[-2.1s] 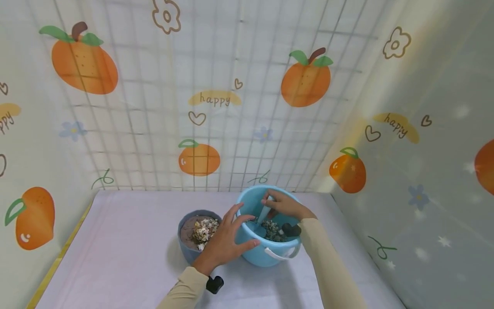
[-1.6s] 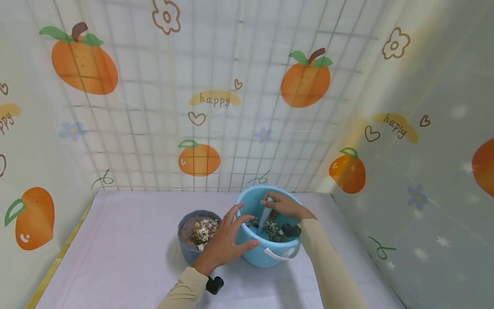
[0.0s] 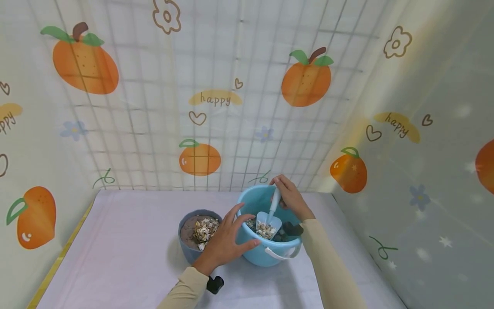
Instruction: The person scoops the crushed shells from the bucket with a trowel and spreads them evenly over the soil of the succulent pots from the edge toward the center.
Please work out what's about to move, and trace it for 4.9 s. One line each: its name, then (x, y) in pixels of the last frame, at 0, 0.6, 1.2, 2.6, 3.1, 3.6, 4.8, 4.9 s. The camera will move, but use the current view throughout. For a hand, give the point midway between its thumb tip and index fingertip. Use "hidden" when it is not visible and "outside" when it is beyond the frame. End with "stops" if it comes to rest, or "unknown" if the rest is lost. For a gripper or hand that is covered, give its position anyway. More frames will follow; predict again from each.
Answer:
light blue plastic trowel: (271, 215) (272, 211) (272, 209) (230, 202) (226, 203) stops
left hand: (272, 225) (272, 225) (272, 225) (218, 220) (219, 223) (220, 225) stops
right hand: (288, 180) (291, 178) (292, 178) (253, 171) (250, 173) stops

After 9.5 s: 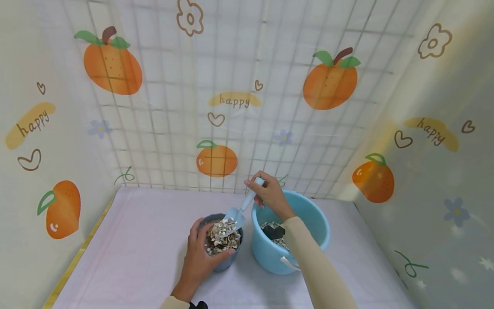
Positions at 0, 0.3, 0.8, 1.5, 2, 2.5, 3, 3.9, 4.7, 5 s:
light blue plastic trowel: (240, 211) (240, 211) (241, 211) (241, 210) (242, 210) (243, 212) (244, 212) (246, 213) (254, 196) (274, 196)
left hand: (239, 232) (239, 232) (237, 230) (234, 229) (235, 229) (235, 230) (236, 231) (237, 232) (238, 234) (251, 225)
right hand: (264, 183) (264, 183) (265, 183) (265, 182) (265, 182) (267, 182) (267, 182) (268, 182) (284, 171) (307, 172)

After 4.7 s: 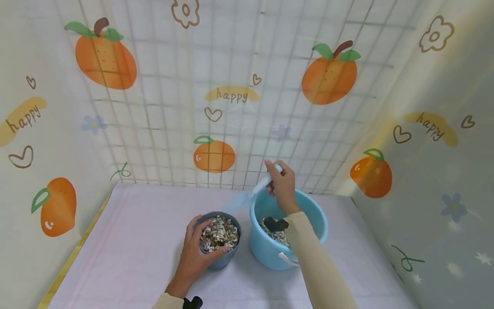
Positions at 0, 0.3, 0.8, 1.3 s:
light blue plastic trowel: (252, 193) (272, 193) (299, 219) (290, 227)
left hand: (236, 230) (249, 221) (286, 228) (287, 232)
right hand: (283, 168) (306, 168) (326, 190) (314, 209)

